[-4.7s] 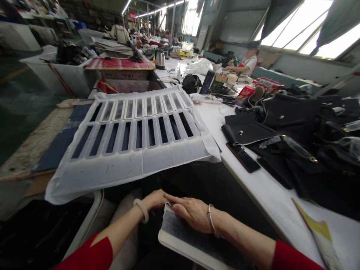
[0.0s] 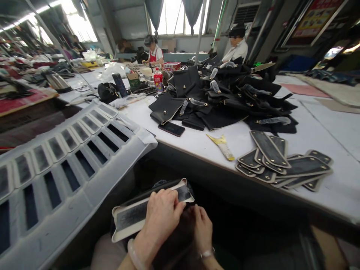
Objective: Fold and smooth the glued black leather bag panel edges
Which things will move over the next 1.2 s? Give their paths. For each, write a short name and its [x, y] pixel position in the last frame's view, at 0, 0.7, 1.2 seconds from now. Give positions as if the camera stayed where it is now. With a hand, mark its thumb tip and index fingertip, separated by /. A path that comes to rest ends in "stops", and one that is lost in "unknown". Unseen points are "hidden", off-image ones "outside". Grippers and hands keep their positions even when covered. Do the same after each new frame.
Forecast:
left hand: [180, 201]/[177, 209] [168, 207]/[167, 214] [154, 214]/[155, 222]

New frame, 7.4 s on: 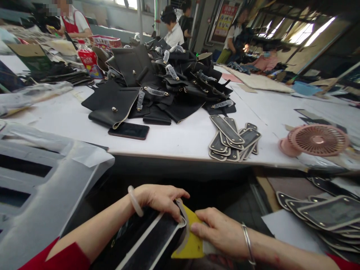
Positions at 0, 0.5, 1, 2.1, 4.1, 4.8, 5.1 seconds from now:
black leather bag with white-edged base: [152, 241] [155, 236] [155, 235] outside [151, 259] [152, 252] [154, 244]
yellow curved scraper: [191, 237] [188, 239] [185, 236] [200, 217] [161, 192] [177, 188] [176, 189]
left hand: [181, 228]/[190, 197] [177, 226]/[190, 197] [173, 222]/[190, 193] [163, 214]/[168, 201] [168, 208]/[172, 216] [163, 207]/[157, 187] [162, 207]/[158, 184]
right hand: [193, 228]/[196, 237] [186, 229]/[188, 239] [173, 225]/[181, 238] [195, 227]/[184, 227] [157, 192]/[161, 198] [163, 177]/[176, 181] [156, 188]/[169, 183]

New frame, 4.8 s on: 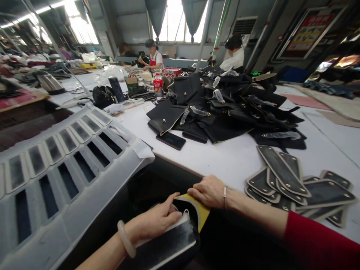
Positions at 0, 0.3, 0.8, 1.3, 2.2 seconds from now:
black leather bag with white-edged base: [163, 248] [166, 242] stops
yellow curved scraper: [198, 208] [197, 207] [197, 209] [198, 213] [197, 218]
left hand: [181, 214]/[180, 195] [180, 214]/[182, 193] [183, 213]/[186, 208] [182, 214]/[185, 214] [182, 215]/[185, 217]
right hand: [188, 188]/[199, 199] [179, 194]/[191, 197] [178, 197]/[192, 199] [179, 197]/[192, 202] [180, 199]/[194, 207]

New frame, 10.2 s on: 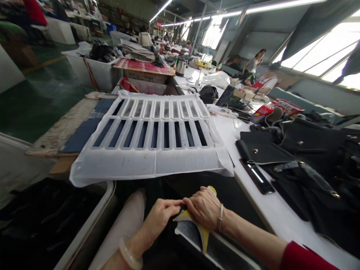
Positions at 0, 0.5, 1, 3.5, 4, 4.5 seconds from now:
black leather bag with white-edged base: [217, 249] [213, 245] [218, 246] [225, 251] [225, 250] [223, 251]
yellow curved scraper: [200, 220] [196, 196] [184, 191] [181, 254] [184, 250] [188, 247]
left hand: [181, 209]/[189, 208] [181, 210]/[190, 205] [182, 207]/[190, 207] [189, 215]/[179, 232] [191, 215]/[182, 231] [183, 210]/[176, 230]
right hand: [186, 199]/[196, 215] [199, 179]/[182, 190] [179, 207]/[174, 195] [181, 238]/[155, 240] unknown

